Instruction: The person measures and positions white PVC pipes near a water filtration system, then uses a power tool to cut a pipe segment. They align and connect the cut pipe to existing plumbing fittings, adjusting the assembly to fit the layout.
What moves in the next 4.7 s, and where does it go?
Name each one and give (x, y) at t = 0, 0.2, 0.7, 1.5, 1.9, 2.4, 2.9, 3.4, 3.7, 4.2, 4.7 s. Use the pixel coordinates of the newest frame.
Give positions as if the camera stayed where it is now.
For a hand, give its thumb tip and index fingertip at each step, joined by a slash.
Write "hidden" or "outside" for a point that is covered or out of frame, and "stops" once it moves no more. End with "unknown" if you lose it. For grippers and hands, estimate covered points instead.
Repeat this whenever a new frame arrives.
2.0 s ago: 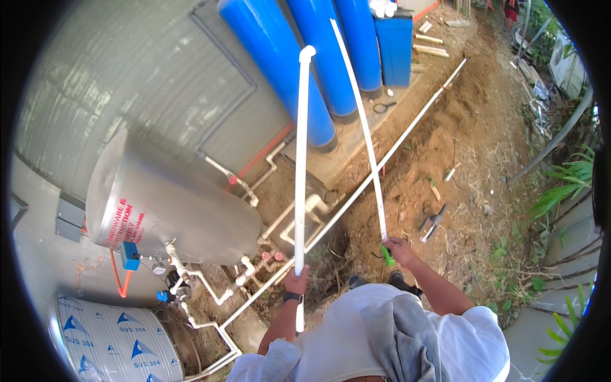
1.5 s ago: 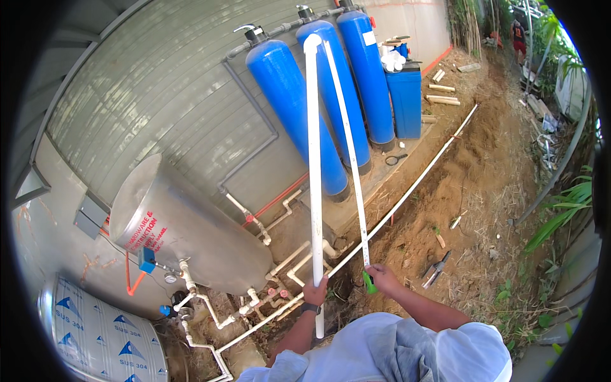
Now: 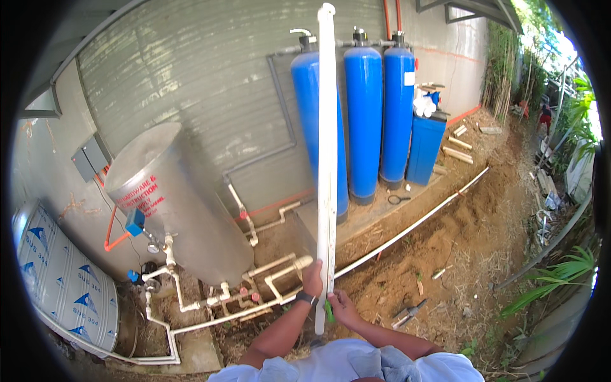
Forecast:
white PVC pipe with elbow: (326, 167) (319, 186) (321, 198) (322, 209) (326, 206) (334, 199) (323, 162) (293, 237) (298, 256) (288, 261) (288, 256)
green tape measure: (329, 311) (330, 315) (333, 311) (341, 309) (340, 307) (342, 305) (371, 304) (400, 354) (391, 352) (374, 349) (365, 332)
left hand: (317, 261)/(323, 265) (316, 248)/(330, 257) (318, 240)/(330, 242) (318, 235)/(335, 239) (324, 229)/(338, 237) (331, 230)/(345, 236) (307, 271)/(314, 277) (280, 335)/(284, 339) (277, 341)/(279, 346) (252, 336)/(253, 342) (251, 329)/(252, 337)
right hand: (330, 294)/(328, 295) (329, 298)/(329, 296) (329, 290)/(324, 293) (332, 288)/(328, 293) (332, 286)/(329, 289) (336, 285)/(332, 287) (372, 292)/(371, 298) (389, 345)/(395, 347) (387, 365)/(387, 365) (368, 351)/(372, 346) (358, 341)/(364, 329)

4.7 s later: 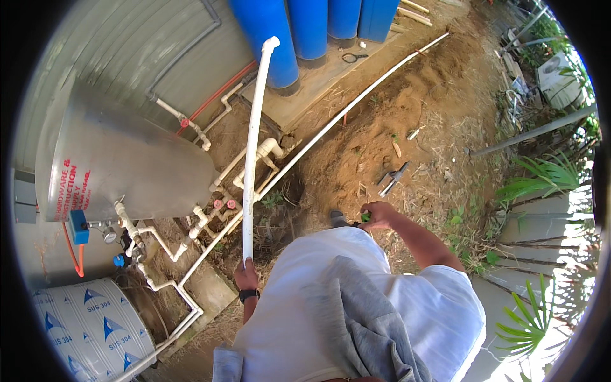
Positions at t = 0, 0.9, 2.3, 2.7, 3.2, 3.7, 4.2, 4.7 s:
white PVC pipe with elbow: (252, 151) (282, 147) (259, 172) (259, 182) (254, 177) (253, 172) (263, 150) (267, 149)
green tape measure: (367, 217) hidden (358, 228) (342, 239) (354, 227) (347, 242) hidden hidden
left hand: (248, 257)/(252, 265) (255, 248)/(254, 256) (238, 265)/(241, 273) (236, 271)/(240, 281) (230, 267)/(234, 276) (227, 262)/(230, 272) (233, 253)/(234, 258) (234, 254)/(234, 255)
right hand: (363, 230)/(364, 214) (353, 227)/(362, 224) (360, 222)/(357, 221) (343, 240)/(341, 236) (353, 220)/(349, 222) (344, 237)/(345, 238) (327, 225)/(328, 227) (336, 229)/(336, 230)

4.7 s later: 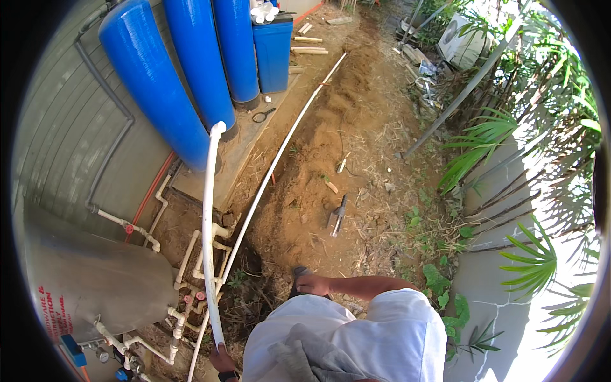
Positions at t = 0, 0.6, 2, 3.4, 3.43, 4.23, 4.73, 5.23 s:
white PVC pipe with elbow: (207, 239) (214, 237) (209, 258) (211, 261) (211, 261) (207, 266) (209, 262) (209, 268)
green tape measure: hidden hidden (314, 271) (305, 288) (306, 288) (299, 284) (316, 249) (329, 255)
left hand: (218, 344)/(220, 345) (222, 341)/(226, 345) (224, 342)/(230, 348) (226, 349)/(233, 355) (226, 349)/(232, 354) (227, 349)/(232, 353) (234, 347)/(240, 352) (243, 342)/(253, 349)
right hand: (299, 290)/(300, 290) (289, 289)/(291, 289) (311, 272)/(308, 266) (307, 297)/(298, 285) (307, 297)/(298, 286) (309, 285)/(291, 281) (311, 256)/(316, 251) (324, 261)/(324, 258)

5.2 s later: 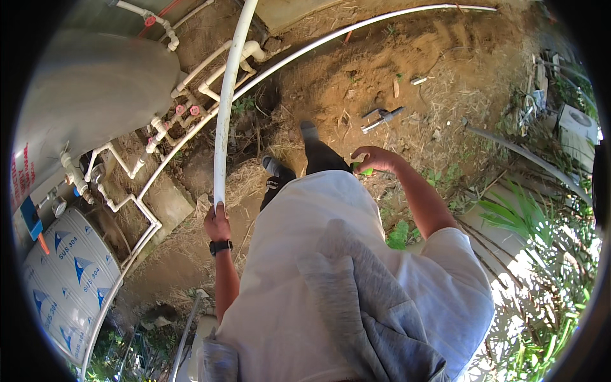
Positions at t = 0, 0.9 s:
white PVC pipe with elbow: (226, 95) (233, 76)
green tape measure: (364, 169) (351, 156)
left hand: (218, 201)/(223, 211) (215, 188)/(219, 197)
right hand: (356, 172)/(356, 165) (347, 158)/(350, 153)

